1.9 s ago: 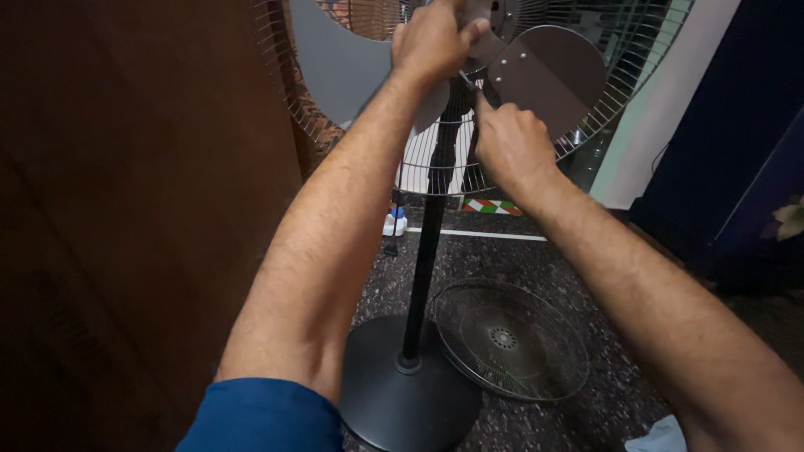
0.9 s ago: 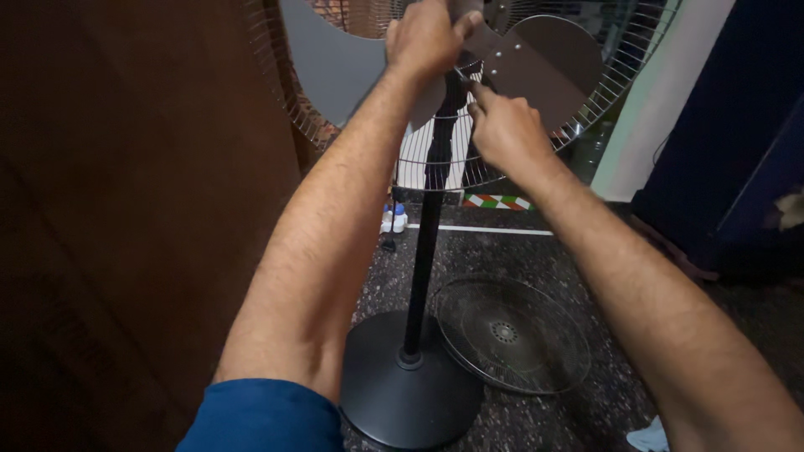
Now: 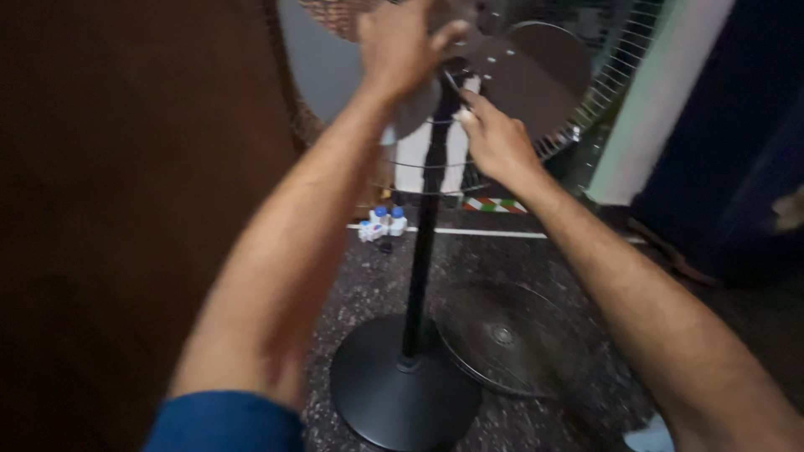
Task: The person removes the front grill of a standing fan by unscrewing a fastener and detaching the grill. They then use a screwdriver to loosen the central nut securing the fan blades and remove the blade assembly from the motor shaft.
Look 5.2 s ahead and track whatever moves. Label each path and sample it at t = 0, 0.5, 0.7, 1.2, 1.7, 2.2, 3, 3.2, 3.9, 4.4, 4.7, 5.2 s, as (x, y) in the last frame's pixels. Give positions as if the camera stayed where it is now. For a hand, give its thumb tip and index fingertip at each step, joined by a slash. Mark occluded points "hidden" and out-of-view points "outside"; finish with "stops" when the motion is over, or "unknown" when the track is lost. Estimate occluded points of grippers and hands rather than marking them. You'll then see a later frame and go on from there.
green-handled screwdriver: (464, 100) (476, 138) (458, 141) (361, 91) (336, 34) (365, 41) (381, 37) (381, 35) (376, 38) stops
left hand: (458, 26)/(440, 2) (439, 141)/(428, 129) (444, 185)/(423, 160) (361, 130)/(357, 112) (335, 58)/(329, 22) (366, 54)/(361, 31) (387, 60)/(376, 34) (382, 67)/(375, 39) (366, 58)/(362, 51) (353, 60)/(345, 60) (351, 59)/(345, 59) (360, 57)/(349, 61)
right hand: (464, 115)/(466, 92) (470, 141)/(465, 152) (451, 136)/(447, 146) (449, 84)/(463, 42) (469, 54)/(431, 16) (461, 44)/(432, 30) (451, 41)/(424, 30) (452, 41)/(426, 30) (449, 39)/(421, 28) (446, 42)/(418, 29) stops

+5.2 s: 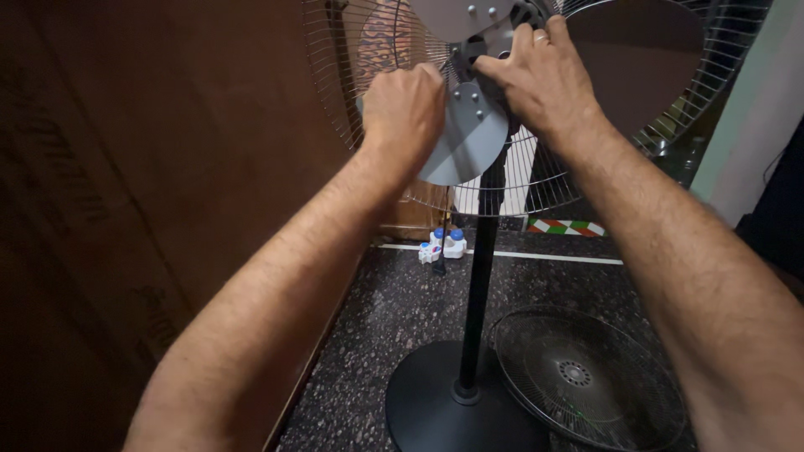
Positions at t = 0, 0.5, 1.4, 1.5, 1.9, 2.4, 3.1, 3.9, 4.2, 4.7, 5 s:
left hand: (426, 88)/(415, 92) (420, 89)/(414, 92) (428, 83)/(421, 89) (428, 84)/(425, 91) (417, 82)/(413, 89) (420, 86)/(419, 94) (419, 84)/(415, 88) (427, 90)/(417, 54) (429, 99)/(425, 58) (436, 101)/(435, 72) (439, 95)/(435, 84)
right hand: (509, 66)/(483, 62) (503, 69)/(475, 55) (439, 283)/(435, 265) (441, 280)/(435, 260) (449, 273)/(441, 252) (512, 133)/(503, 89) (523, 61)/(495, 55) (510, 68)/(480, 58) stops

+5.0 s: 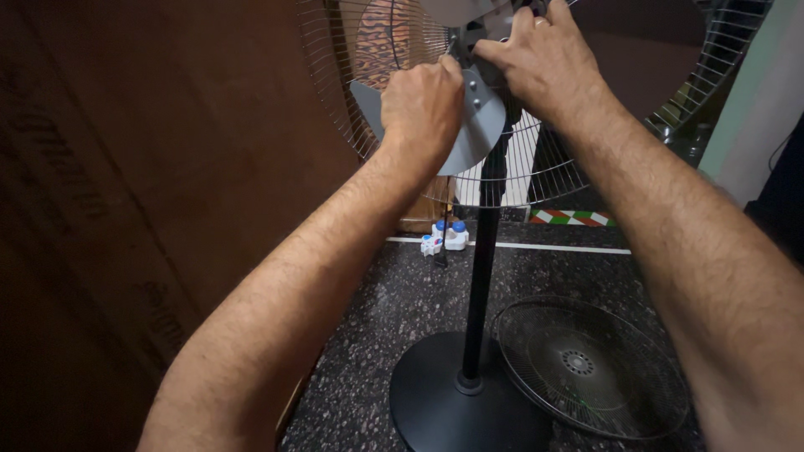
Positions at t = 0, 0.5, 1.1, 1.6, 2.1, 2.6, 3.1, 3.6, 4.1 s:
right hand: (510, 60)/(486, 52) (514, 54)/(489, 52) (514, 59)/(475, 45) (534, 65)/(518, 21) (647, 84)/(687, 6) (571, 118)/(592, 100) (514, 282)/(516, 264) (513, 84)/(490, 33) (534, 54)/(477, 31)

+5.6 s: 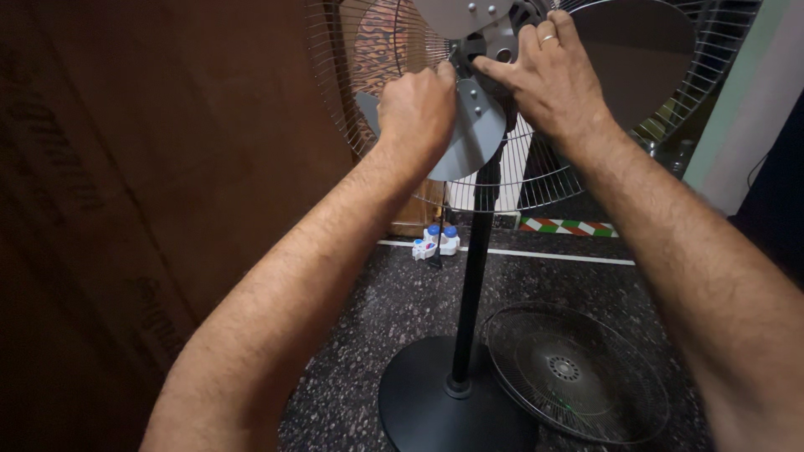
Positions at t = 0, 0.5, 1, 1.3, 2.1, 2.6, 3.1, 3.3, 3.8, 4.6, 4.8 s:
green-handled screwdriver: (446, 63) (444, 62) (448, 66) (448, 64) (438, 77) (471, 204) (542, 301) (555, 328) (566, 371) (569, 405) (570, 404)
small blue-handled tool: hidden hidden hidden hidden hidden outside outside outside outside outside (524, 449)
three-blade metal fan propeller: (504, 55) (502, 56) (503, 59) (504, 58) (503, 73) (503, 73) (503, 73) (503, 73) hidden hidden hidden
left hand: (436, 96)/(437, 79) (437, 92)/(436, 80) (440, 93)/(440, 80) (440, 99)/(438, 76) (430, 92)/(436, 65) (451, 214)/(462, 179) (521, 308)/(527, 281) (539, 335)/(537, 311) (574, 394)/(553, 367) outside outside
right hand: (516, 63)/(485, 61) (524, 73)/(474, 52) (544, 89)/(498, 61) (536, 89)/(503, 64) (541, 94)/(501, 69) (534, 179)/(519, 135) (546, 291)/(542, 269) (548, 324)/(541, 305) (557, 367)/(557, 358) (561, 401)/(561, 399) (560, 401)/(560, 398)

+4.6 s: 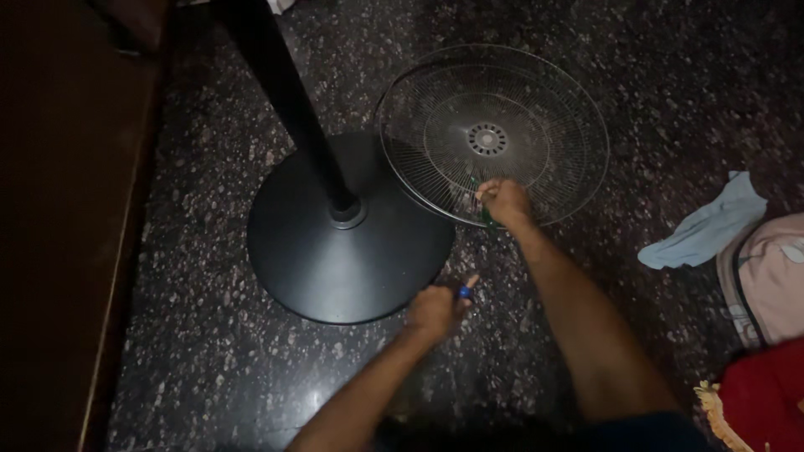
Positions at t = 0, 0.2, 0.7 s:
small blue-handled tool: (465, 293) (424, 276) (427, 184)
left hand: (470, 300)/(448, 304) (427, 285)/(416, 290) (431, 181)/(433, 190)
right hand: (480, 195)/(481, 192) (480, 194)/(480, 190) (456, 164)/(457, 163)

